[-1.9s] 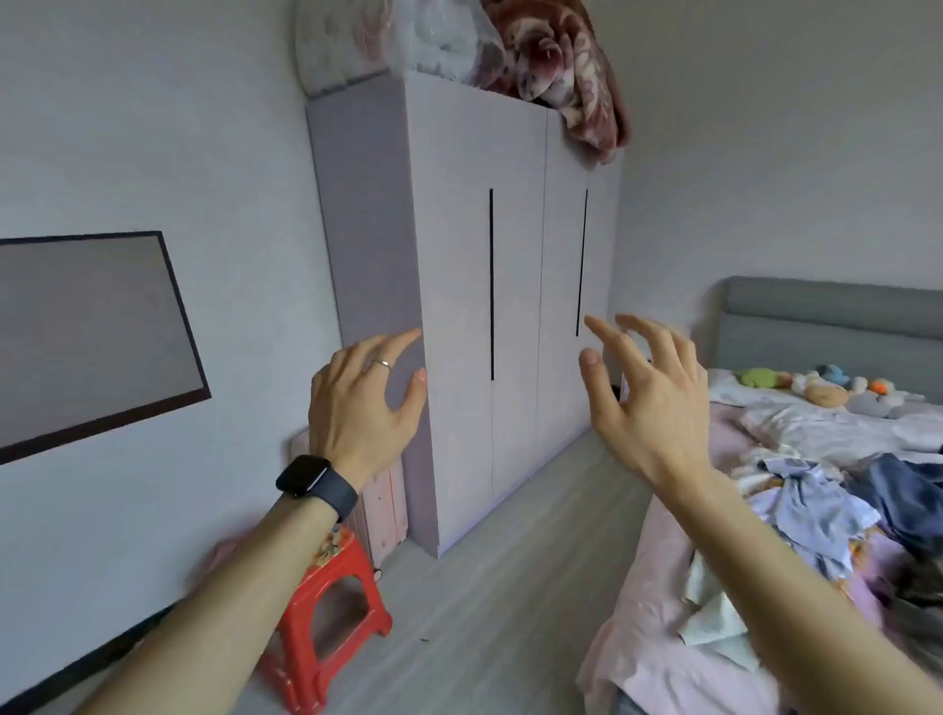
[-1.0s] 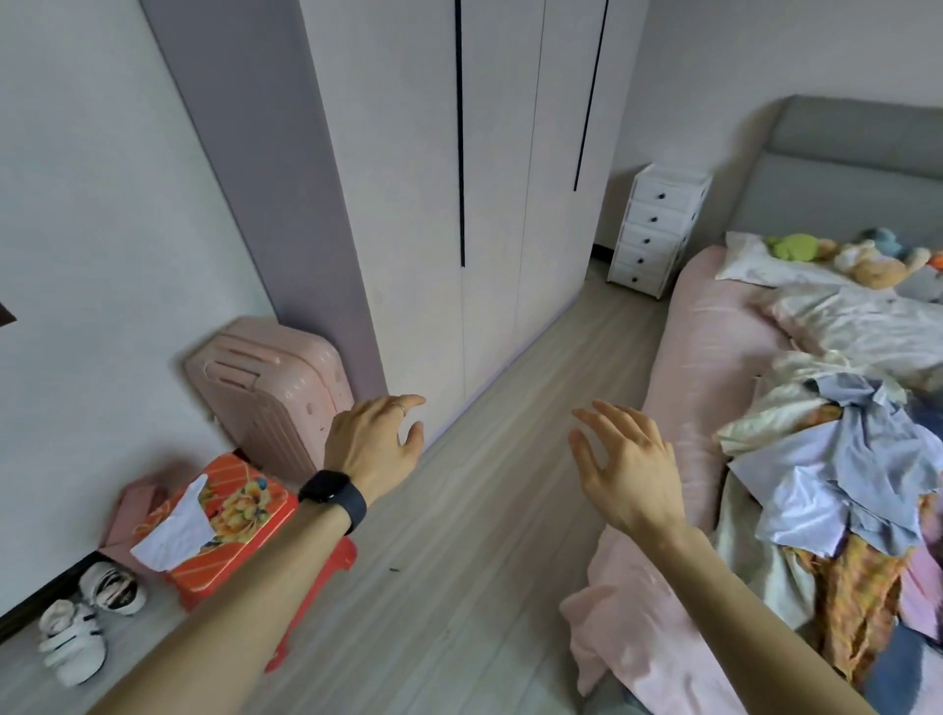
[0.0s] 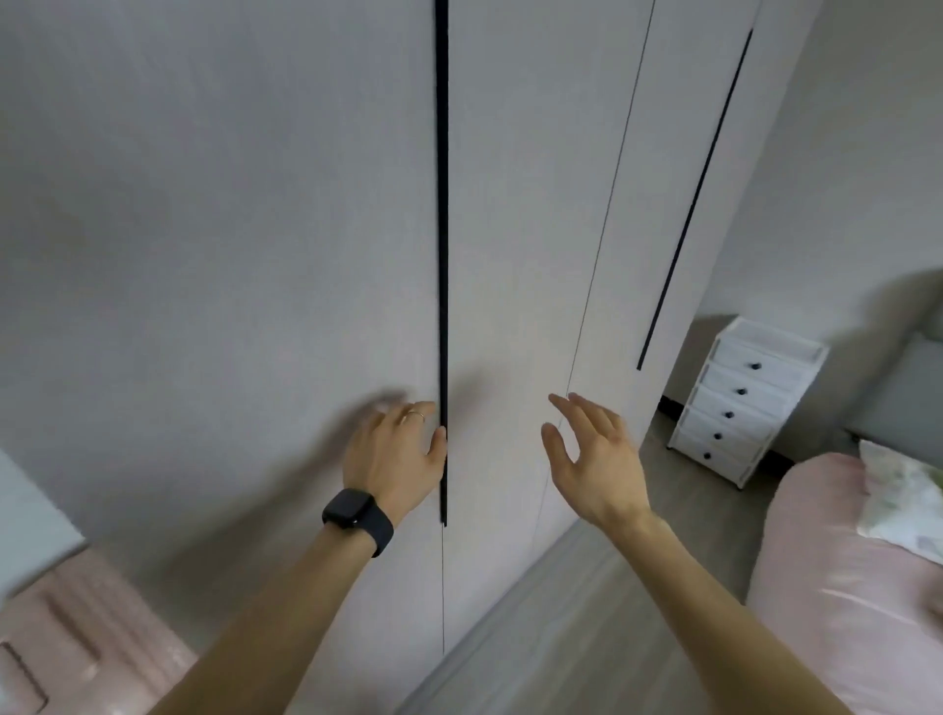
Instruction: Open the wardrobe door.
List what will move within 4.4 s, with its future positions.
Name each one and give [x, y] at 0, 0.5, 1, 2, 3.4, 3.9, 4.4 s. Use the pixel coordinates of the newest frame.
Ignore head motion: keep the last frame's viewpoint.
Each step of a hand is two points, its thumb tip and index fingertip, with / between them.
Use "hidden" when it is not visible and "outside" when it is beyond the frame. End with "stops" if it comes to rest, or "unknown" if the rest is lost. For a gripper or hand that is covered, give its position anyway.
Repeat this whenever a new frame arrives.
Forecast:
wardrobe door with long black handle: [280, 324] [272, 294] [272, 286] [395, 410] outside [170, 634] [170, 634]
plain wardrobe door: [523, 295] [523, 295] [523, 295] [523, 295] [523, 295] [523, 295] [527, 131]
left hand: [434, 431]/[430, 409] [456, 339]/[431, 344] [449, 347]/[436, 358] [569, 554]/[544, 591] outside [492, 402]/[464, 386] [453, 305]/[451, 289]
right hand: [548, 430]/[553, 400] [479, 296]/[482, 253] [466, 301]/[471, 256] [564, 480]/[541, 414] [512, 640]/[465, 626] [555, 344]/[533, 326] [486, 231]/[488, 175]

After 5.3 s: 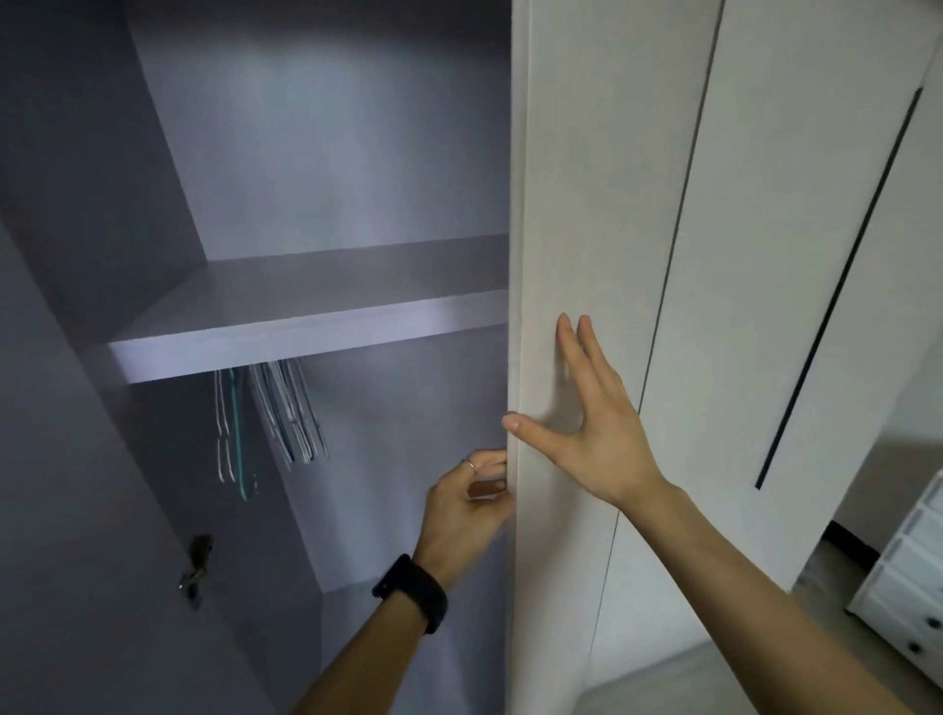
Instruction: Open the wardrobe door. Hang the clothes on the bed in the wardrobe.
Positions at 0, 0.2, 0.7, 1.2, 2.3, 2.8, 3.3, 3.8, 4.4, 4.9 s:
plain wardrobe door: [586, 295] [661, 396] [878, 413] [921, 379] [842, 375] [795, 430] stops
left hand: [518, 496]/[521, 461] [555, 538]/[579, 495] [707, 487]/[731, 413] [837, 513]/[862, 403] [817, 553]/[862, 492] outside unknown
right hand: [511, 420]/[569, 318] [583, 449]/[620, 373] [776, 557]/[799, 501] [918, 590]/outside [927, 669]/outside outside unknown

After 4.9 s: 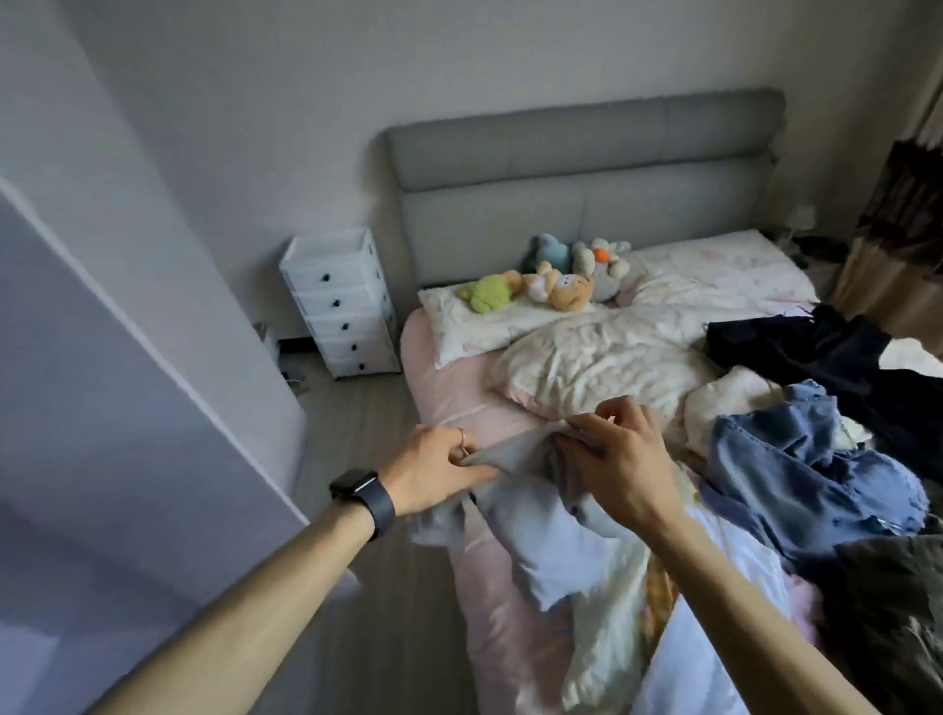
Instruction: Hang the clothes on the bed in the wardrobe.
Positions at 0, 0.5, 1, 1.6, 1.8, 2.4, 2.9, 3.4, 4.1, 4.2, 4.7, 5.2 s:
grey T-shirt with dog print: [538, 509] [150, 705] outside outside outside outside outside outside hidden hidden outside outside
left hand: [494, 472]/[467, 476] [97, 583]/[90, 497] outside outside outside outside outside outside unknown
right hand: [562, 441]/[561, 422] [161, 560]/[105, 564] outside outside outside outside outside outside outside outside outside outside

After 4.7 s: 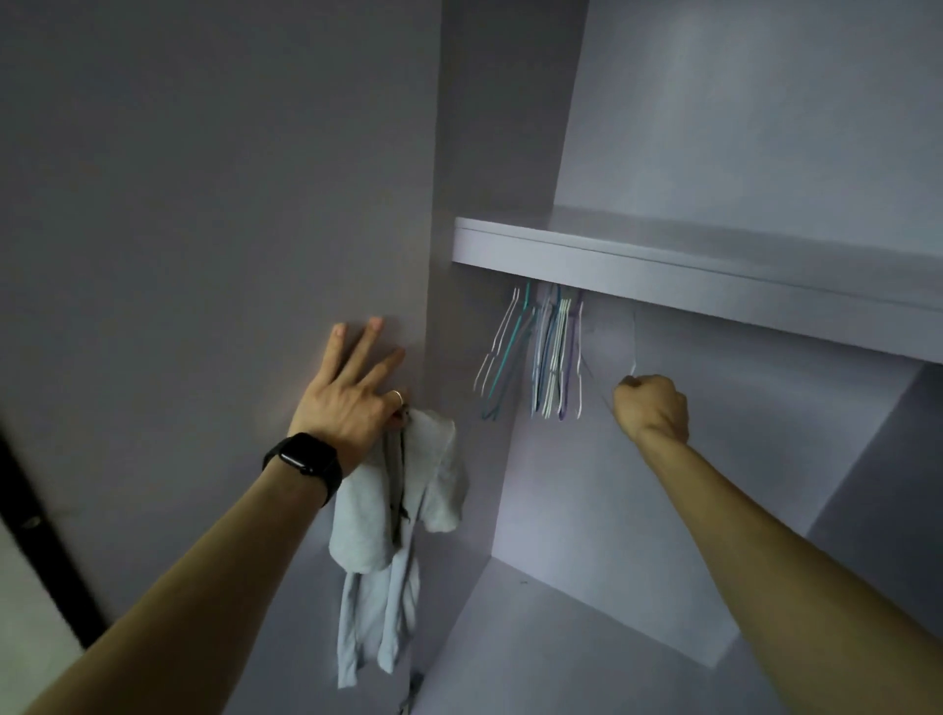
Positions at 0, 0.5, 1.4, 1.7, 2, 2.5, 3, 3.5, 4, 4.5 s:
grey T-shirt with dog print: [390, 523] [529, 714] outside outside outside outside outside [678, 681] [619, 549] [684, 629]
white wire hanger: [631, 376] [698, 529] outside outside outside outside [902, 670] [914, 351] [821, 494] [823, 469]
left hand: [404, 413]/[404, 391] [556, 606]/[548, 594] [625, 711]/[623, 697] [637, 689]/[631, 646] [498, 632]/[495, 628] [503, 611]/[492, 583] [648, 566]/[646, 575] [701, 444]/[703, 454] [579, 302]/[584, 305] [600, 356]/[602, 364]
right hand: [633, 383]/[622, 405] [792, 710]/[753, 709] [920, 678]/outside [652, 687]/[653, 687] [820, 676]/[810, 689] outside outside outside [908, 497]/outside [825, 398]/[898, 468]

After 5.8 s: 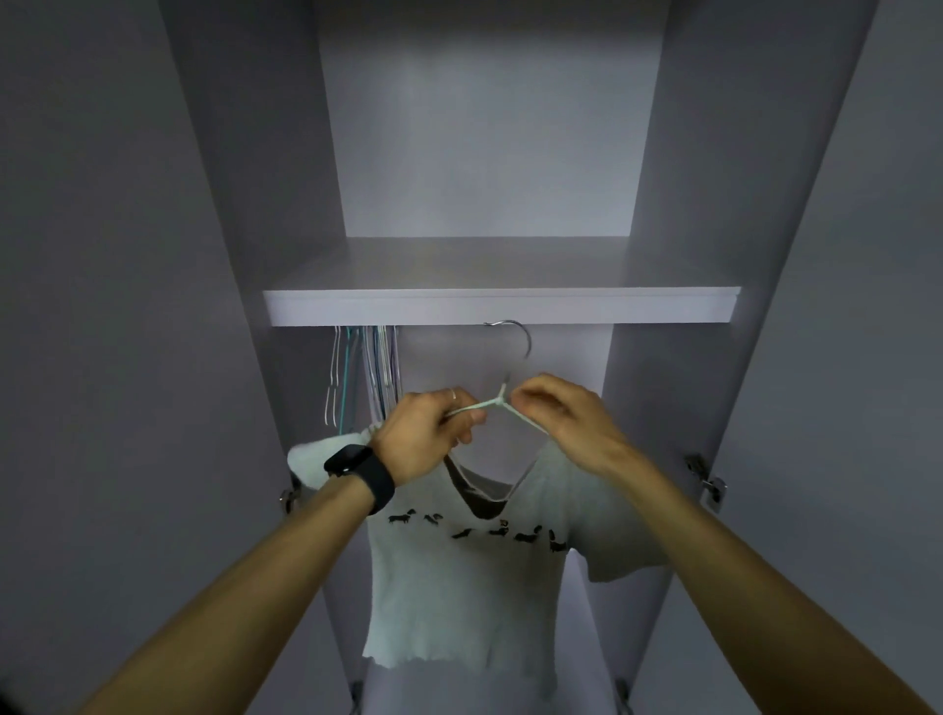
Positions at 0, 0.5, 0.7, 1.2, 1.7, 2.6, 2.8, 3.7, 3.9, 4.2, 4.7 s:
grey T-shirt with dog print: [479, 553] [482, 584] [473, 592] [468, 618] [480, 624] [572, 637] [602, 599] [632, 451] [637, 422] [632, 425] [620, 412]
white wire hanger: [494, 435] [463, 471] [476, 482] [461, 508] [472, 512] [544, 511] [576, 481] [647, 376] [650, 346] [634, 351] [629, 342]
left hand: [477, 412]/[475, 422] [463, 433]/[470, 449] [474, 446]/[486, 462] [463, 463]/[473, 476] [473, 467]/[482, 481] [517, 497]/[519, 483] [541, 460]/[548, 438] [568, 335]/[571, 297] [568, 332]/[570, 297] [565, 332]/[568, 296] [576, 339]/[569, 292]
right hand: [515, 398]/[512, 410] [582, 471]/[580, 483] [550, 503]/[542, 500] [542, 536]/[532, 516] [533, 504]/[527, 491] [599, 527]/[593, 534] [623, 503]/[624, 519] [654, 383]/[656, 393] [661, 357]/[665, 365] [647, 366]/[655, 368] [665, 380]/[663, 369]

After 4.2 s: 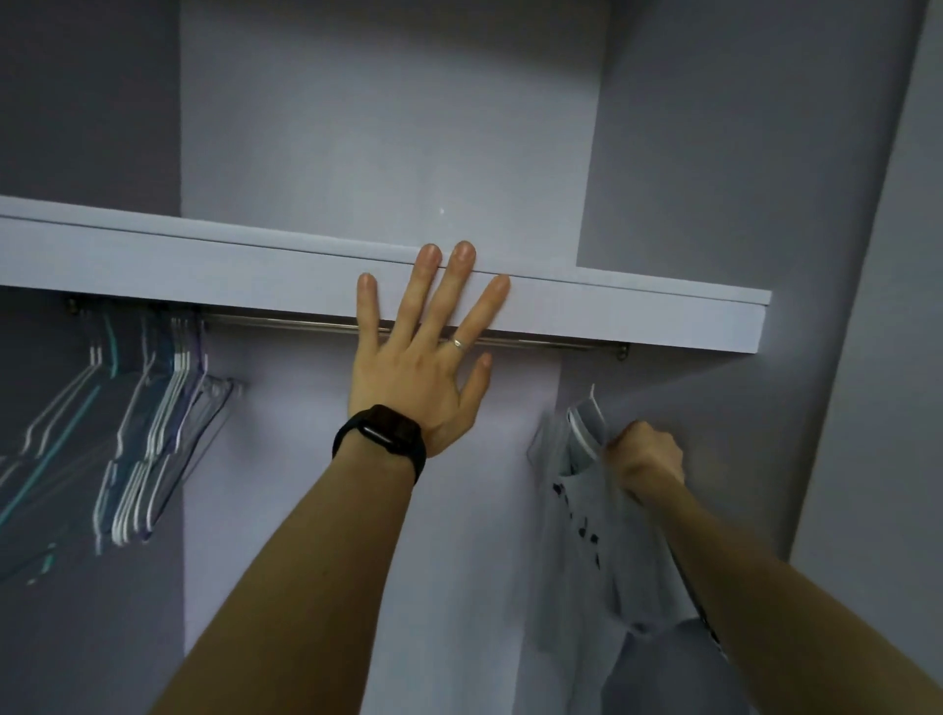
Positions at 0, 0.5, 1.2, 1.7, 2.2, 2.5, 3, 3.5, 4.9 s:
grey T-shirt with dog print: [597, 553] [573, 532] stops
white wire hanger: [589, 427] [593, 402] stops
left hand: [482, 352]/[489, 271] [502, 352]/[489, 259] unknown
right hand: [614, 448]/[624, 454] [683, 436]/[670, 419] unknown

